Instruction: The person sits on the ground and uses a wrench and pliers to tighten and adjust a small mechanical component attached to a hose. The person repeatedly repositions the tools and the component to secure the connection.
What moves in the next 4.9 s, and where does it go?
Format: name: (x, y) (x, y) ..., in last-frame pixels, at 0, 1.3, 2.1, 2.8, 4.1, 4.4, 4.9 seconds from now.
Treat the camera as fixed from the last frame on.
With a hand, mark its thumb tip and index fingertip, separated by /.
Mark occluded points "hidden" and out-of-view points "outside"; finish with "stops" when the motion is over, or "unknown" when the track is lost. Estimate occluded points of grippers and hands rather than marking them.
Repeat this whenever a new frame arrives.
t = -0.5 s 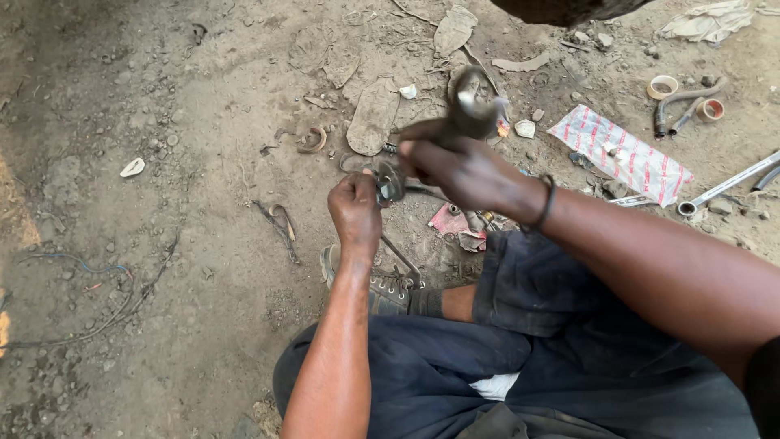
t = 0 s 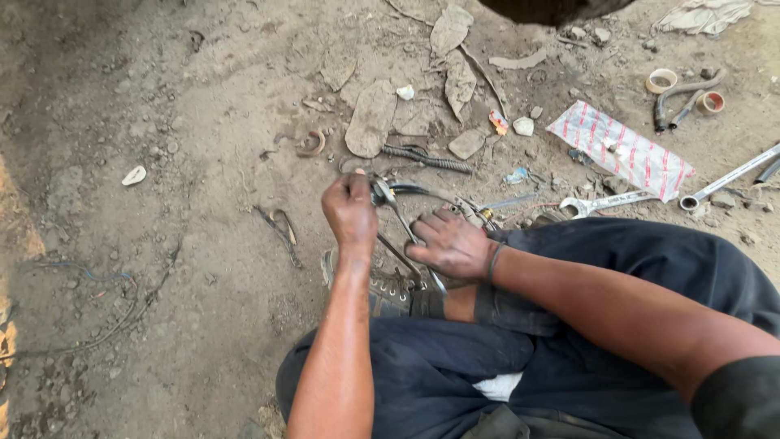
large steel open-end wrench: (408, 232) (414, 260) (401, 141) (433, 204) (407, 141) (399, 147) (440, 288)
black hose with metal hex fitting: (390, 190) (387, 184) (386, 195) (374, 190) (385, 188) (384, 196) (376, 183)
left hand: (356, 173)/(367, 194) (351, 172)/(365, 188) (363, 179)/(379, 199) (345, 175)/(361, 193) (362, 174)/(375, 195) (357, 179)/(373, 200) (340, 173)/(354, 190)
right hand: (421, 266)/(407, 253) (428, 286)/(416, 272) (383, 164)/(391, 173) (407, 206)/(423, 221) (378, 157)/(401, 175) (380, 181)/(397, 189) (423, 297)/(439, 289)

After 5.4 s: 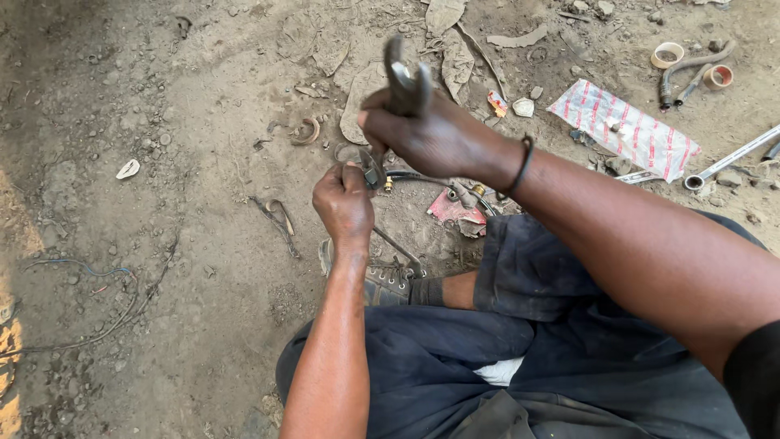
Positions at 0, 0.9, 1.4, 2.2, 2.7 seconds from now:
large steel open-end wrench: (396, 112) (425, 269) (398, 119) (397, 244) (441, 184)
black hose with metal hex fitting: (373, 176) (369, 170) (379, 174) (383, 161) (375, 170)
left hand: (349, 165)/(368, 180) (334, 166)/(348, 176) (350, 163)/(367, 184) (344, 158)/(359, 177) (346, 160)/(362, 180)
right hand: (361, 117)/(390, 147) (420, 275)/(426, 269) (368, 120)/(395, 149) (403, 252)/(397, 243) (409, 181)/(440, 201)

